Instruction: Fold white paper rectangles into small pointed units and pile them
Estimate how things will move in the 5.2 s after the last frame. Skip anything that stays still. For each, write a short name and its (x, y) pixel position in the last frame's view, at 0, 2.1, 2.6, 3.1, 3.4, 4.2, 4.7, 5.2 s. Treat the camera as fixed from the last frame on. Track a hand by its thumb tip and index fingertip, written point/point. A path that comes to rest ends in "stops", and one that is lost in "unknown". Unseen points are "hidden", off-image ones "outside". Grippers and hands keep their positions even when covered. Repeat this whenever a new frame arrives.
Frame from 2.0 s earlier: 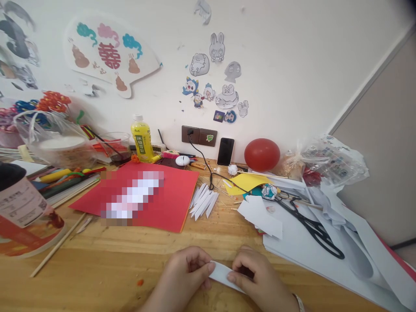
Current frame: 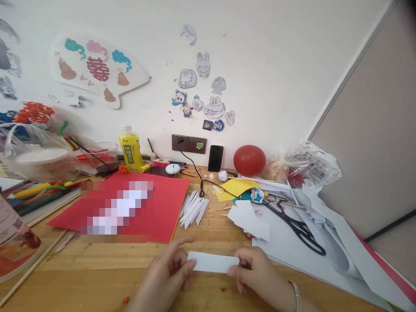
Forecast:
small white folded paper: (213, 263) (209, 302) (207, 305) (207, 306) (205, 286) (216, 277) (206, 278) (211, 274)
right hand: (225, 270)/(235, 278) (212, 303)/(209, 311) (209, 301)/(210, 311) (213, 307)/(212, 308) (217, 281)/(221, 285) (216, 283)/(205, 271) (223, 292)/(214, 297) (226, 287)/(225, 299)

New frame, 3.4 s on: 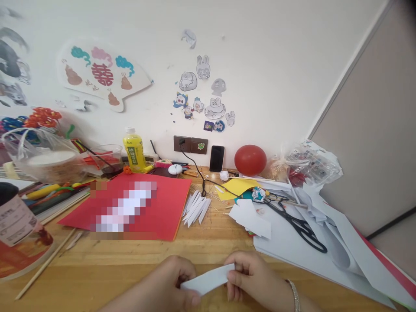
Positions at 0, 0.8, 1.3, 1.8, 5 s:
small white folded paper: (208, 280) (218, 272) (209, 273) (214, 270) (232, 300)
left hand: (201, 304)/(187, 298) (205, 278)/(216, 277) (205, 280)/(204, 295) (211, 295)/(219, 289) unknown
right hand: (219, 276)/(223, 280) (218, 277)/(208, 266) (225, 286)/(216, 291) (228, 281)/(228, 292) (231, 273)/(228, 276)

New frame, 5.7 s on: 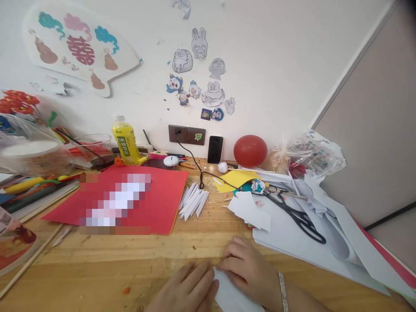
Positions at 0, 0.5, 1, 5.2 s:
small white folded paper: (233, 296) (234, 299) (235, 300) (223, 290)
left hand: (211, 295)/(216, 285) (212, 297)/(218, 284) (212, 301)/(221, 283) (216, 302)/(213, 298)
right hand: (226, 264)/(218, 274) (225, 274)/(218, 279) (225, 277)/(220, 283) (218, 275)/(222, 262)

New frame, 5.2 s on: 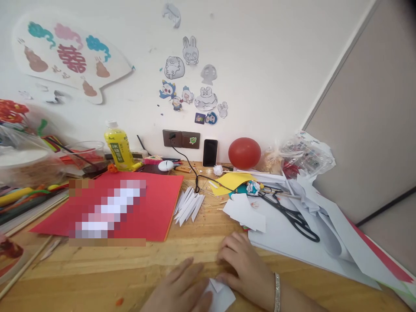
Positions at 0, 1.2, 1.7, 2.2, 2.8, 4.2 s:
small white folded paper: (220, 296) (225, 292) (225, 293) (223, 294) (222, 295) (211, 265)
right hand: (215, 281)/(218, 267) (224, 265)/(220, 271) (221, 266)/(217, 268) (221, 269)/(224, 283) (228, 285)/(216, 281) (221, 291)/(228, 284)

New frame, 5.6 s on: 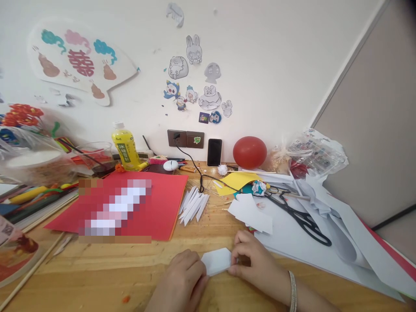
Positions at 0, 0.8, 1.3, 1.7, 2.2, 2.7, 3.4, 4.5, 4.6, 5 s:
small white folded paper: (215, 262) (214, 260) (211, 261) (214, 261) (211, 274) (212, 280) stops
left hand: (201, 272)/(203, 288) (196, 268)/(203, 271) (196, 281)/(205, 282) unknown
right hand: (230, 271)/(232, 270) (232, 263)/(232, 262) (230, 264)/(228, 261) (236, 258)/(231, 253) (228, 269)/(229, 268) (227, 271)/(231, 275) (226, 264)/(231, 273) (223, 272)/(218, 272) (225, 269)/(219, 273) (240, 258)/(228, 270)

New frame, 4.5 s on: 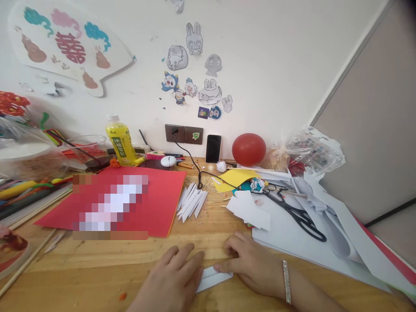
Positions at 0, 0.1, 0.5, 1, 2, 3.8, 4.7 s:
small white folded paper: (212, 278) (212, 279) (212, 278) (212, 273) (209, 267) (212, 283) (212, 263)
left hand: (196, 272)/(202, 274) (195, 278)/(203, 274) (188, 290)/(199, 276) (197, 276)/(204, 287) (190, 267)/(195, 269) unknown
right hand: (221, 268)/(215, 268) (223, 265)/(217, 269) (238, 254)/(225, 265) (217, 272)/(218, 279) (218, 259)/(226, 257) (225, 284)/(223, 291) (232, 264)/(241, 276)

